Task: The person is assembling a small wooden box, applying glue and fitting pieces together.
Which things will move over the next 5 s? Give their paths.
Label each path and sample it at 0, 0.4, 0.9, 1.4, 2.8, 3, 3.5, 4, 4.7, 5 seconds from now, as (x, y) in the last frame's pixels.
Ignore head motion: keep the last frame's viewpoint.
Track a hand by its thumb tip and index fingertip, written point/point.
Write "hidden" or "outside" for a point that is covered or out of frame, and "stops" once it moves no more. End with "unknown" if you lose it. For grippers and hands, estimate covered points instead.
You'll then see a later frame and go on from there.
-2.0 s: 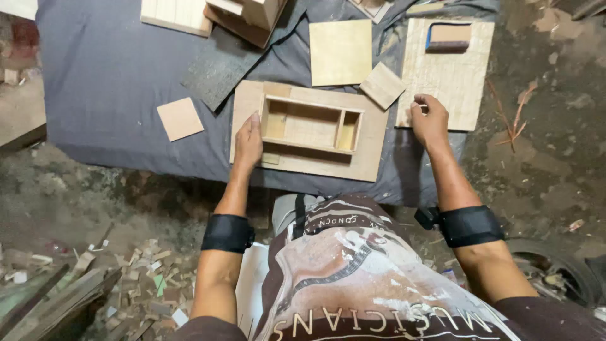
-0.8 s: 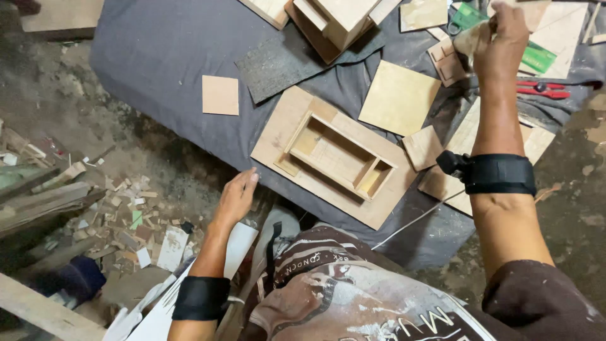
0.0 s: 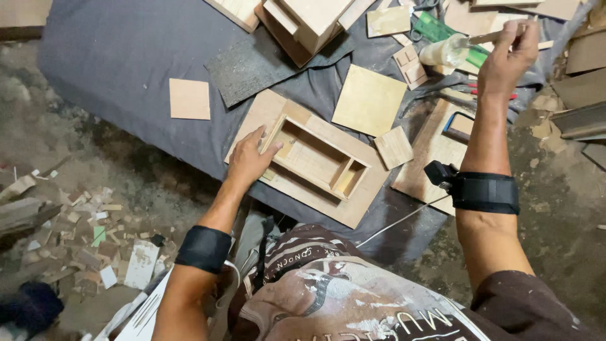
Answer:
yellowish rectangular wooden panel: (277, 135) (252, 127) (261, 130) (244, 126) (217, 97) stops
wooden glue spreader stick: (487, 38) (529, 76) (437, 181) (371, 196) (251, 162) (250, 161) (251, 158) (245, 132) (273, 118) (273, 118)
left hand: (276, 144)/(263, 128) (237, 128)/(237, 118) (314, 132)/(306, 133) (249, 137)/(256, 129) (252, 144)/(267, 152) (251, 143)/(267, 151) (246, 123)/(264, 127) (227, 90)/(240, 87) (199, 70)/(216, 63) (196, 69)/(216, 63)
right hand: (513, 25)/(507, 32) (563, 95)/(559, 99) (423, 201)/(426, 191) (367, 211)/(365, 198) (243, 169)/(248, 169) (241, 169)/(247, 169) (238, 170)/(245, 168) (230, 144)/(236, 146) (257, 126)/(259, 133) (256, 126)/(259, 133)

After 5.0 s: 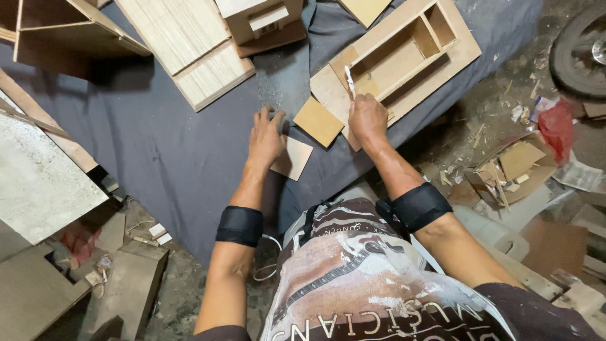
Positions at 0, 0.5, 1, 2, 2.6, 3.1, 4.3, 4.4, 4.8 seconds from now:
yellowish rectangular wooden panel: (318, 121) (318, 121) (318, 121) (318, 121) (324, 118) (339, 109) (332, 131) stops
wooden glue spreader stick: (351, 84) (357, 77) (348, 91) (347, 92) (369, 122) (379, 128) (357, 114) stops
left hand: (281, 134)/(283, 113) (282, 132)/(284, 112) (282, 132)/(281, 115) (279, 134)/(277, 117) (316, 117)/(300, 108) (334, 108)/(328, 101) (325, 127)/(326, 120) stops
right hand: (351, 104)/(358, 105) (359, 98)/(368, 100) (348, 103)/(348, 113) (349, 99)/(344, 106) (378, 133)/(374, 141) (384, 145)/(383, 139) (370, 125)/(368, 111) stops

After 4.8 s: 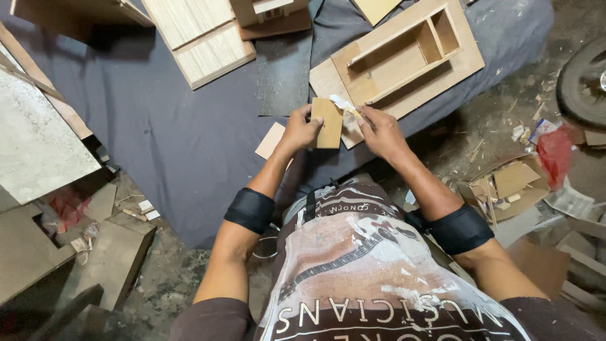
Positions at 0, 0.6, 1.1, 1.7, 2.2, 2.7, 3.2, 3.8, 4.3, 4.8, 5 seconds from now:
yellowish rectangular wooden panel: (327, 123) (330, 124) (329, 125) (321, 116) (321, 111) (321, 111) (320, 111) (318, 105) (301, 101) (327, 131) (341, 141)
wooden glue spreader stick: (349, 108) (345, 106) (347, 106) (370, 113) (345, 141) (363, 135) (359, 134) (366, 126) (507, 12) hidden hidden
left hand: (321, 118)/(321, 112) (324, 120)/(324, 112) (322, 120)/(324, 112) (315, 114)/(317, 105) (314, 109)/(316, 101) (313, 109)/(314, 100) (313, 107)/(314, 99) (309, 104)/(309, 95) (294, 99)/(294, 89) (324, 129)/(318, 124) (337, 138)/(332, 134)
right hand: (362, 121)/(361, 108) (358, 119)/(355, 104) (362, 116)/(358, 103) (388, 123)/(383, 109) (362, 151)/(354, 138) (377, 146)/(373, 133) (374, 147)/(369, 133) (382, 138)/(376, 125) (515, 31)/(511, 25) outside outside

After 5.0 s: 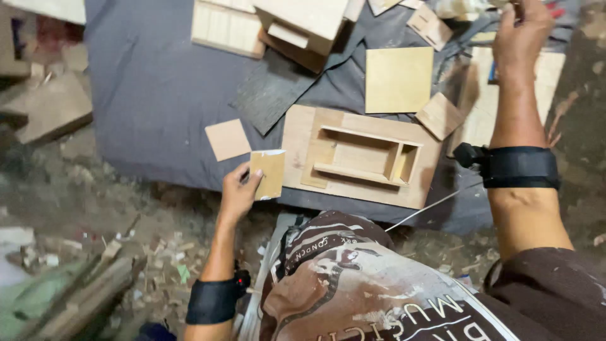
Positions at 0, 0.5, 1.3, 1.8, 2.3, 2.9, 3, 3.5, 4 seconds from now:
yellowish rectangular wooden panel: (267, 174) (285, 174) (264, 181) (267, 161) (273, 163) (282, 160) (278, 155) (277, 150) (280, 154)
left hand: (260, 171)/(262, 164) (276, 163)/(281, 157) (262, 166)/(271, 164) (259, 146)/(268, 148) (265, 145)/(274, 147) (273, 143)/(283, 143) (268, 142)/(275, 140) (265, 145)/(268, 143) (266, 148)/(274, 146)
right hand: (513, 12)/(508, 1) (436, 64)/(437, 35) (282, 202)/(272, 180) (246, 223)/(231, 199) (263, 228)/(250, 204) (283, 232)/(278, 212) (291, 232)/(286, 211) (312, 210)/(301, 190) (316, 195)/(292, 181)

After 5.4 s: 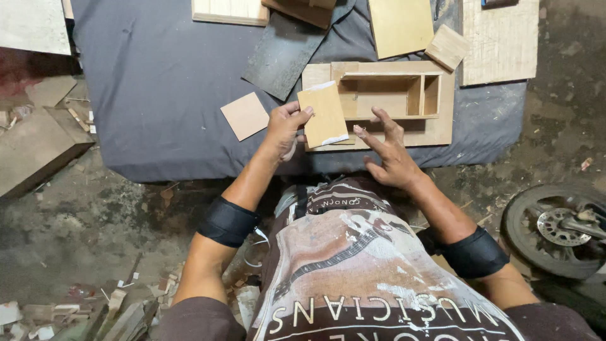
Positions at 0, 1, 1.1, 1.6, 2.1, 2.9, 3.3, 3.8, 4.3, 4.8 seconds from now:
yellowish rectangular wooden panel: (323, 115) (321, 135) (321, 135) (324, 133) (327, 140) (339, 98) (346, 95) stops
left hand: (310, 109)/(315, 106) (313, 123)/(318, 117) (314, 124)/(319, 117) (318, 123)/(319, 116) (324, 127)/(325, 117) (335, 89)/(332, 80) (341, 85)/(335, 80) (343, 89)/(338, 81) (354, 89)/(343, 83) (328, 120)/(336, 97)
right hand: (369, 160)/(355, 130) (372, 143)/(354, 113) (371, 143)/(355, 112) (363, 139)/(345, 110) (343, 134)/(327, 108) (440, 139)/(452, 99) (451, 134)/(463, 94) (446, 132)/(458, 93) (445, 134)/(457, 95) (433, 126)/(442, 93)

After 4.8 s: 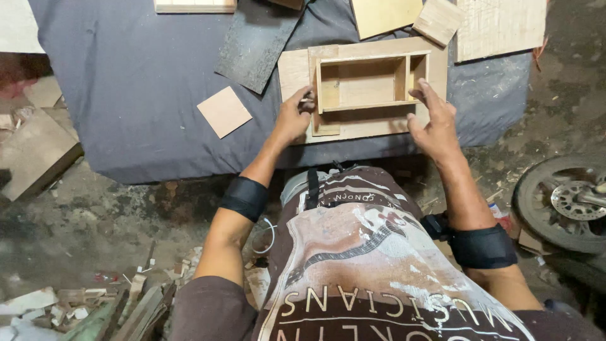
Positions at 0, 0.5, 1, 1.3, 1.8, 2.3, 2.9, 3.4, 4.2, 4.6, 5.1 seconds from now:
pinkish square plywood piece: (224, 112) (224, 112) (224, 112) (224, 112) (224, 112) (225, 112) (324, 8) (328, 55) stops
left hand: (306, 112)/(312, 87) (318, 116)/(314, 92) (318, 118)/(314, 93) (316, 118)/(314, 94) (318, 120)/(312, 92) (225, 127)/(210, 87) (310, 14)/outside (311, 126)/(304, 113) (315, 118)/(313, 107) (312, 119)/(313, 112) (311, 121)/(312, 106)
right hand: (412, 116)/(421, 80) (353, 100)/(352, 64) (336, 71)/(315, 39) (329, 73)/(310, 48) outside outside (324, 25)/outside (345, 54)/(329, 44) (337, 60)/(326, 50) stops

